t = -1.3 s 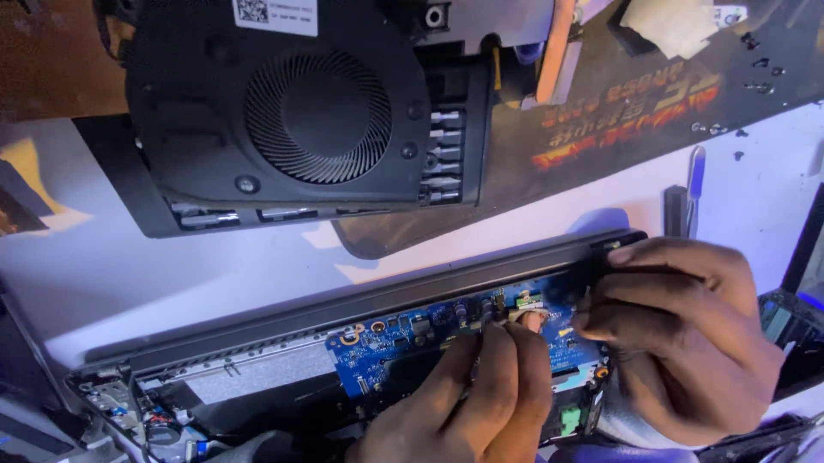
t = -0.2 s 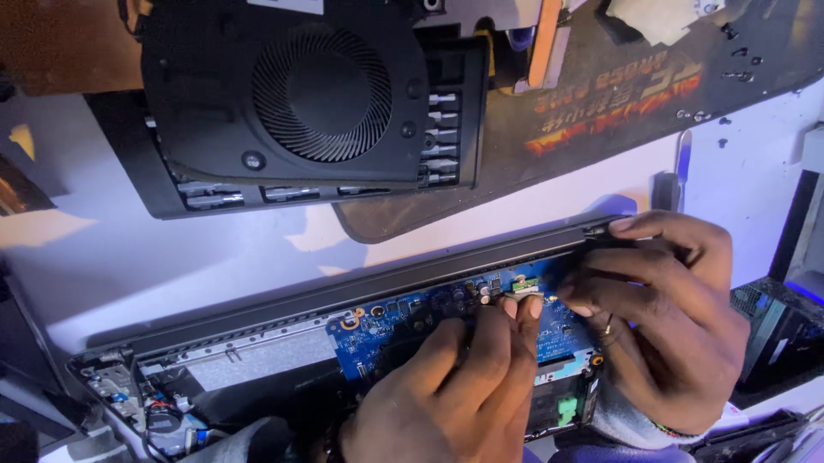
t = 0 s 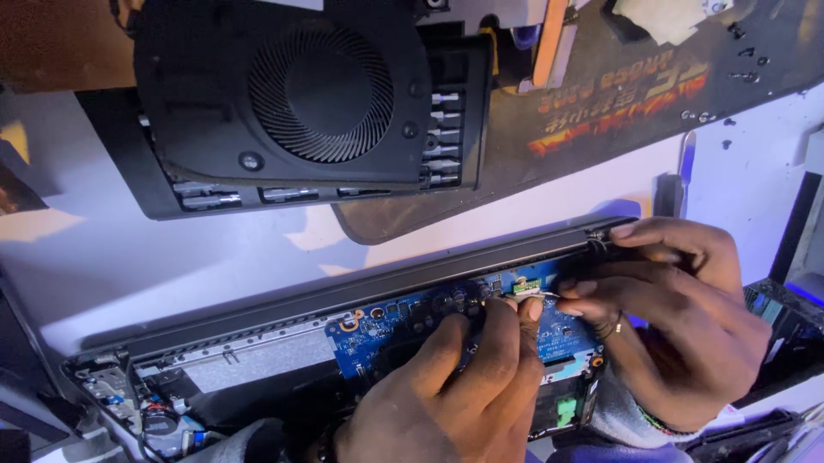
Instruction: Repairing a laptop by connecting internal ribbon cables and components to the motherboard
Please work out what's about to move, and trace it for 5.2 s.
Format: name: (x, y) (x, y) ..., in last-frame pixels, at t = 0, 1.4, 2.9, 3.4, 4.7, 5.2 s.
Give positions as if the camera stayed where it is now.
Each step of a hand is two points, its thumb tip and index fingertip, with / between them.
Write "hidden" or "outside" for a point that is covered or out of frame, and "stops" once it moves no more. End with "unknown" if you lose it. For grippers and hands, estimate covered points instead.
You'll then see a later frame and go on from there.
display cable with connector: (528, 292) (532, 290) (546, 299) (548, 305) (558, 302) (553, 299)
left hand: (535, 359)/(539, 306) (537, 364)/(542, 308) (565, 356)/(549, 319) (550, 369)/(562, 327) (537, 310)/(541, 312) (524, 314)/(546, 308)
right hand: (592, 304)/(580, 289) (578, 267)/(571, 271) (585, 295)/(588, 286) (583, 300)/(584, 286) (591, 299)/(584, 290) (589, 297)/(587, 293)

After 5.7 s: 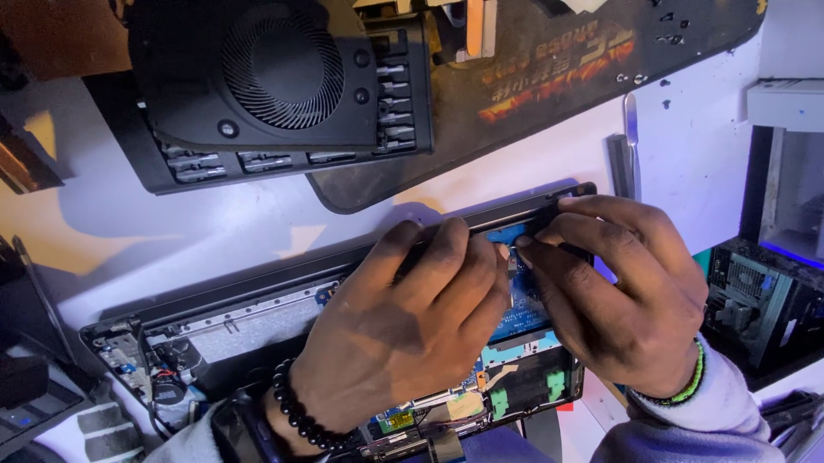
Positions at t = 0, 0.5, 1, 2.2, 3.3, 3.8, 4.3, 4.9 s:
display cable with connector: (507, 250) (509, 246) (505, 249) (513, 252) (499, 263) (496, 257) (492, 259) (501, 258)
left hand: (490, 287)/(494, 259) (486, 303)/(489, 257) (482, 305)/(491, 257) (491, 299)/(501, 252) (490, 329)/(503, 274) (492, 335)/(495, 284) (494, 315)/(512, 275) (472, 263)/(481, 267)
right hand: (532, 250)/(538, 247) (531, 262)/(535, 243) (532, 260)/(530, 240) (546, 271)/(531, 252) (544, 258)/(524, 255) (550, 246)/(526, 234) (530, 248)/(526, 237) (525, 243)/(530, 231)

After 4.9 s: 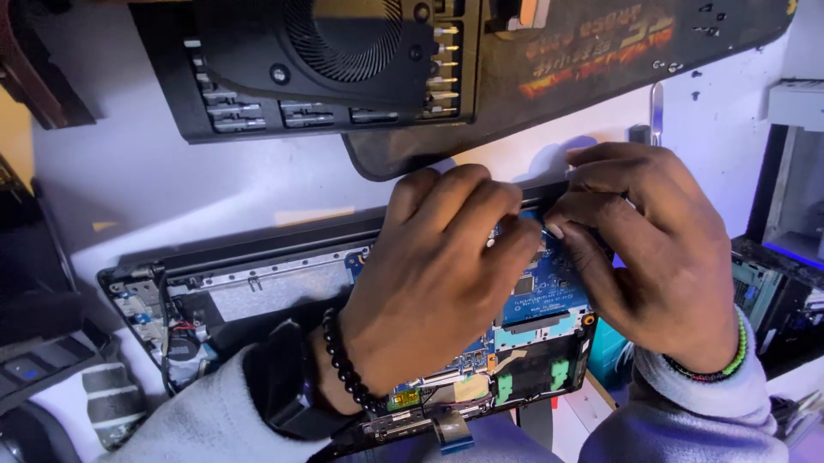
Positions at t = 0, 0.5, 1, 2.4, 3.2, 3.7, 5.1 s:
left hand: (506, 237)/(515, 241) (509, 222)/(513, 235) (519, 231)/(522, 237) (519, 243)/(518, 240) (520, 245)/(520, 241) (521, 243)/(519, 240) (517, 268)/(508, 246)
right hand: (558, 221)/(564, 210) (569, 224)/(560, 208) (572, 224)/(562, 209) (563, 226)/(554, 207) (562, 228)/(555, 206) (557, 230)/(558, 204) (572, 234)/(552, 209)

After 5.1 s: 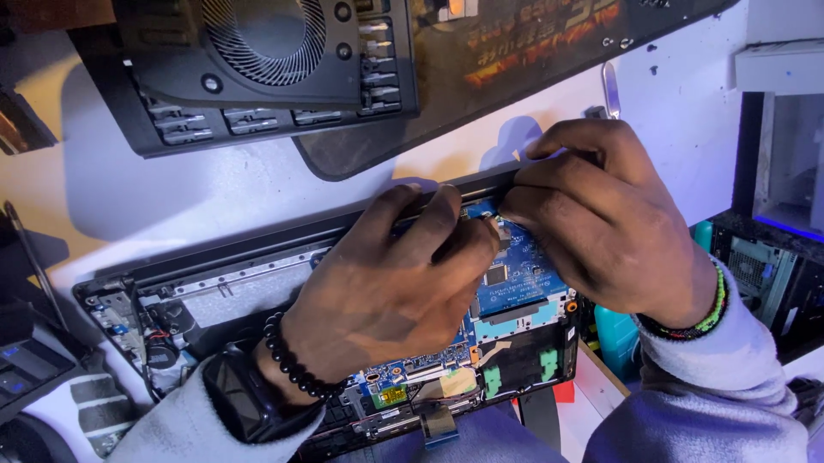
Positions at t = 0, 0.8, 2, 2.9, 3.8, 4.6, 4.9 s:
open laptop with blue motherboard: (339, 319) (339, 319) (370, 351) (391, 371) (359, 342) (360, 355) (361, 355)
black precision screwdriver: (596, 113) (596, 113) (596, 113) (596, 113) (596, 113) (578, 155) (583, 152)
display cable with connector: (493, 219) (500, 227) hidden hidden (474, 238) stops
left hand: (471, 259)/(467, 238) (501, 241)/(481, 234) (508, 282)/(517, 225) (528, 321)/(579, 277) outside outside/(283, 459) outside/(281, 449)
right hand: (525, 220)/(509, 197) (561, 229)/(532, 212) (539, 313)/(548, 252) (598, 330)/(606, 303) (555, 349)/(574, 333) (620, 229)/(632, 204) (643, 236)/(642, 212)

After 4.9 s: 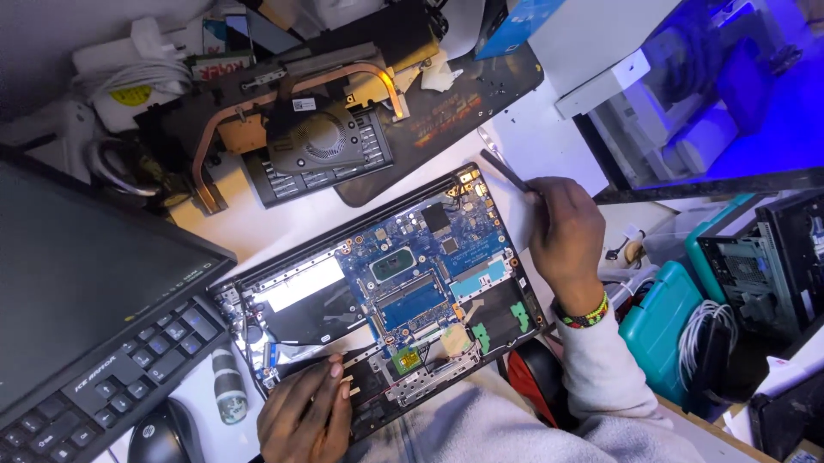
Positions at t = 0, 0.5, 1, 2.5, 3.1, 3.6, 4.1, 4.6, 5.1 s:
black precision screwdriver: (510, 175) (628, 143) (658, 181) (526, 356) (538, 378) (552, 382) (558, 388) (552, 382) (530, 337)
left hand: (342, 381)/(340, 365) (343, 377)/(342, 361) (342, 377)/(341, 360) (463, 397)/(465, 385) (446, 375)/(442, 362) (424, 360)/(435, 354) (441, 369)/(447, 363) (439, 368)/(444, 360) (441, 366)/(439, 353)
right hand: (533, 195)/(532, 184) (613, 176)/(604, 155) (634, 157)/(590, 138) (469, 370)/(491, 355) (484, 369)/(484, 348) (499, 379)/(481, 358) (475, 386)/(468, 366) (467, 373)/(485, 365) (465, 368)/(477, 347)

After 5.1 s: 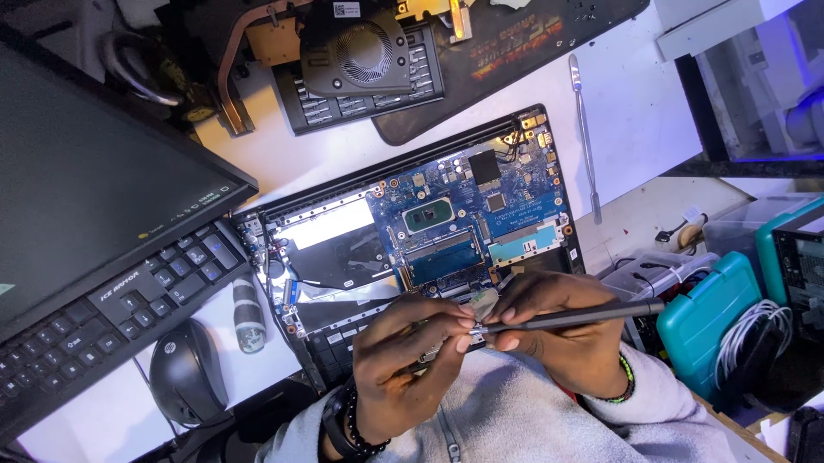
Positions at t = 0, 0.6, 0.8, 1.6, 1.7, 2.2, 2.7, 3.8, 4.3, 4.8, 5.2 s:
black precision screwdriver: (573, 318) (651, 260) (637, 251) (581, 313) (588, 319) (600, 316) (595, 309) (639, 225) (683, 170) (646, 105) (608, 105)
left hand: (466, 335)/(467, 321) (409, 321)/(385, 280) (412, 321)/(396, 284) (478, 324)/(482, 308) (479, 324)/(481, 308) (471, 327)/(488, 322) (492, 329)/(494, 319) unknown
right hand: (494, 341)/(512, 320) (565, 267)/(582, 250) (560, 263)/(577, 244) (507, 329)/(522, 310) (508, 327)/(522, 309) (515, 332)/(529, 315) (509, 326)/(525, 305) (566, 241)/(585, 226) (683, 174)/(673, 162) (571, 133)/(598, 114) (545, 126)/(569, 110)

